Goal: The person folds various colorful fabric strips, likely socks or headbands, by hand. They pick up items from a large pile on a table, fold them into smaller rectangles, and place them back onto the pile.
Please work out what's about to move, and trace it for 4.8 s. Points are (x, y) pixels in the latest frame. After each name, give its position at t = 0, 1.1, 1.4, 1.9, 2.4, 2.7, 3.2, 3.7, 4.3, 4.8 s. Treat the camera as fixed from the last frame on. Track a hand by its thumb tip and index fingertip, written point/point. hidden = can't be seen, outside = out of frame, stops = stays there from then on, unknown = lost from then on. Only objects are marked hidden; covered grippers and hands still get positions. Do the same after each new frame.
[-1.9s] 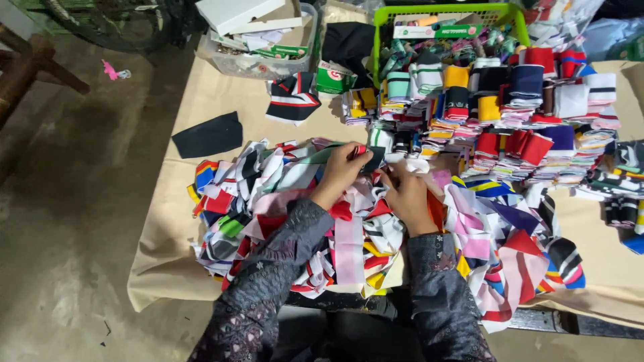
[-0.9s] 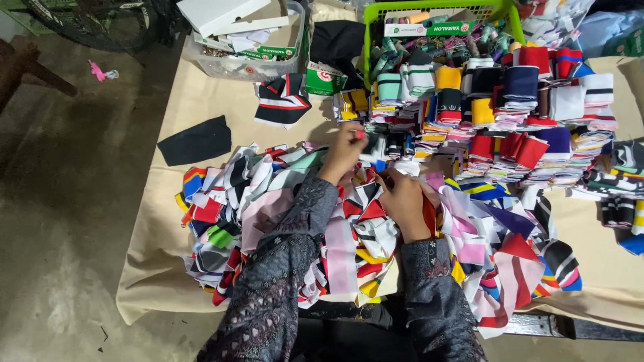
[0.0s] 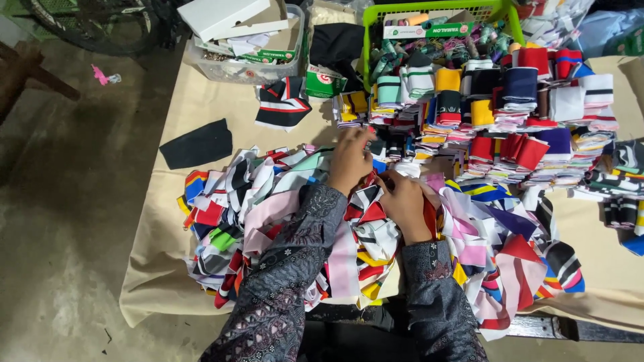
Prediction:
pink and red fabric strip: (268, 217) (268, 217) (268, 217) (280, 262) (279, 259) (280, 258) (289, 235) (365, 279) (350, 266) (352, 263)
left hand: (369, 153)/(374, 141) (372, 147)/(377, 141) (362, 164)/(365, 156) (260, 226)/(261, 225) (252, 231)/(250, 231) (256, 231)/(253, 229) (273, 220)/(277, 219) (372, 262)/(372, 265) (342, 242)/(348, 240) (342, 242)/(349, 238)
right hand: (377, 179)/(378, 176) (376, 177)/(377, 176) (378, 177)/(378, 176) (381, 179)/(383, 178) (375, 223)/(381, 206) (361, 276)/(372, 241) (366, 269)/(377, 243) (373, 272)/(380, 243) (399, 319)/(421, 284) (423, 288)/(455, 260)

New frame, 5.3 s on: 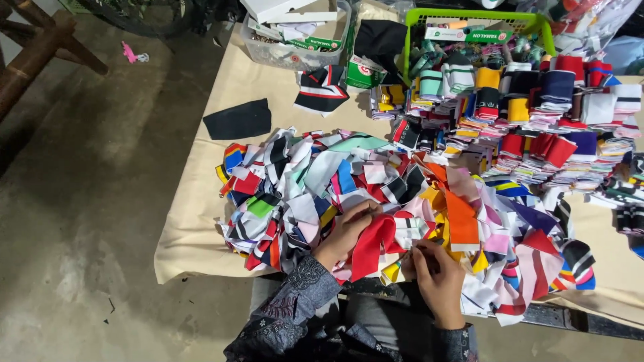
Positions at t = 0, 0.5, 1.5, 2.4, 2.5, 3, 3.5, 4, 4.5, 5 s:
pink and red fabric strip: (370, 246) (370, 245) (388, 255) (376, 251) (377, 253) (364, 251) (386, 255) (365, 256) stops
left hand: (372, 215)/(379, 212) (374, 214)/(380, 210) (396, 236)/(398, 236) (384, 284)/(361, 303) (382, 281)/(401, 269) (330, 245)/(317, 212) (344, 245)/(357, 248) (364, 241)/(343, 258) (365, 244)/(340, 260) (362, 242)/(366, 242)
right hand: (417, 252)/(417, 244) (419, 258)/(425, 251) (374, 262)/(372, 268) (397, 273)/(394, 266) (394, 282)/(391, 271) (428, 263)/(401, 266) (439, 255)/(434, 240) (391, 253)/(377, 236) (378, 256)/(375, 238) (378, 250)/(371, 253)

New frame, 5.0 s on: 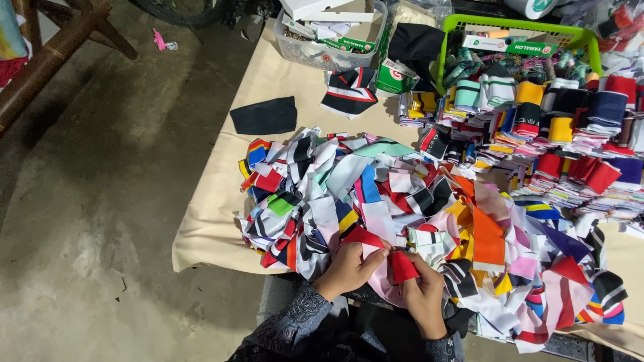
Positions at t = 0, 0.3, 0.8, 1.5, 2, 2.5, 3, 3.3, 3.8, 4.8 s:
pink and red fabric strip: (383, 265) (383, 265) (383, 265) (378, 265) (379, 259) (383, 261) (369, 254) (365, 264) (371, 252) (325, 217)
left hand: (385, 252)/(388, 251) (384, 253)/(362, 268) (384, 251)/(390, 250) (387, 252)/(380, 256) (385, 250)/(372, 265) (377, 247)/(387, 246) (383, 251)/(390, 245) (400, 281)/(412, 270) (365, 220)/(376, 217) (276, 204)/(281, 195)
right hand: (399, 261)/(392, 263) (397, 267)/(395, 253) (392, 270)/(392, 252) (381, 270)/(385, 249) (405, 274)/(395, 271) (408, 259)/(414, 244) (376, 265)/(390, 267) (395, 278)/(390, 246) (400, 281)/(397, 291) (403, 264)/(390, 265)

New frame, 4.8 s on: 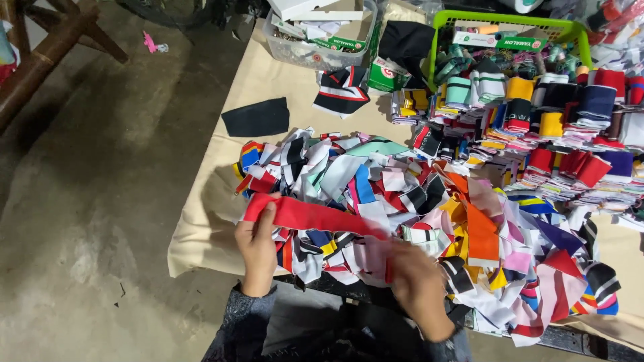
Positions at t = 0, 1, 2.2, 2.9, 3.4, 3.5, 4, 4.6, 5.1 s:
pink and red fabric strip: (320, 218) (395, 258) (395, 262) (393, 261) (393, 259) (393, 259) (407, 243) (399, 242) (406, 231)
left hand: (270, 207)/(276, 197) (377, 227)/(386, 216) (374, 215)/(381, 215) (373, 213)/(381, 213) (374, 213)/(379, 211) (373, 212)/(379, 211) (376, 215)/(377, 211) (362, 202)/(357, 215) (372, 213)/(378, 210)
right hand: (398, 262)/(386, 264) (408, 219)/(403, 214) (405, 195)/(401, 189) (399, 200)/(392, 200) (398, 199)/(391, 201) (398, 198)/(391, 201) (403, 209)/(396, 206) (387, 225)/(378, 220) (402, 195)/(400, 199)

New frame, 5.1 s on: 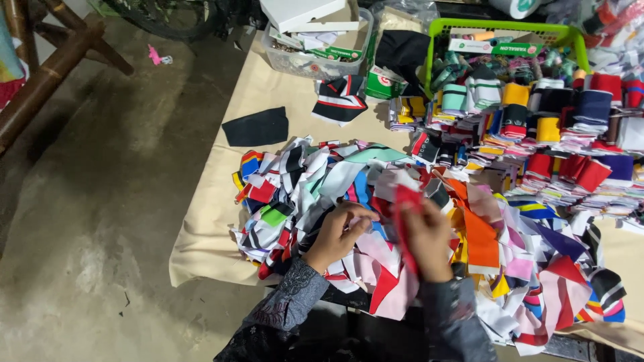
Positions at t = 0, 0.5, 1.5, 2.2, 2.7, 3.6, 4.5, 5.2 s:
pink and red fabric strip: (404, 236) (362, 246) (400, 277) (366, 258) (405, 303) (358, 269) (359, 284) (365, 259)
left hand: (370, 219)/(376, 216) (336, 198)/(344, 195) (381, 256)/(378, 246) (326, 226)/(331, 191) (394, 309)/(397, 299) (362, 265)/(364, 256) (357, 305)/(366, 281) (310, 258)/(300, 272)
right hand: (399, 201)/(398, 205) (373, 256)/(369, 238) (426, 320)/(413, 312) (422, 322)/(420, 325) (410, 323)/(405, 309) (389, 317)/(401, 271) (399, 299)/(397, 276) (423, 286)/(413, 280)

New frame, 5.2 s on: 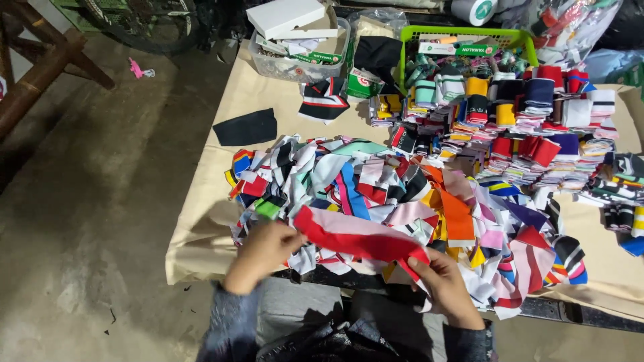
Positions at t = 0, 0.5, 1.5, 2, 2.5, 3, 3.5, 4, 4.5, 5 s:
pink and red fabric strip: (357, 239) (368, 266) (381, 251) (378, 256) (383, 253) (388, 254) (401, 249) (404, 239) (422, 247) (444, 267)
left hand: (306, 240)/(297, 255) (337, 251)/(339, 252) (361, 242)/(354, 248) (367, 251)/(355, 256) (366, 249)/(355, 251) (365, 248)/(356, 254) (351, 232)/(352, 238) (374, 222)/(383, 222) (416, 254)/(421, 247) (457, 277)/(457, 270)
right hand: (411, 260)/(401, 256) (391, 287)/(388, 291) (415, 255)/(416, 255) (412, 251)/(414, 252) (412, 255)/(414, 248) (420, 256)/(421, 255) (441, 248)/(448, 247) (441, 237)/(442, 240) (425, 244)/(425, 244) (451, 262)/(442, 256)

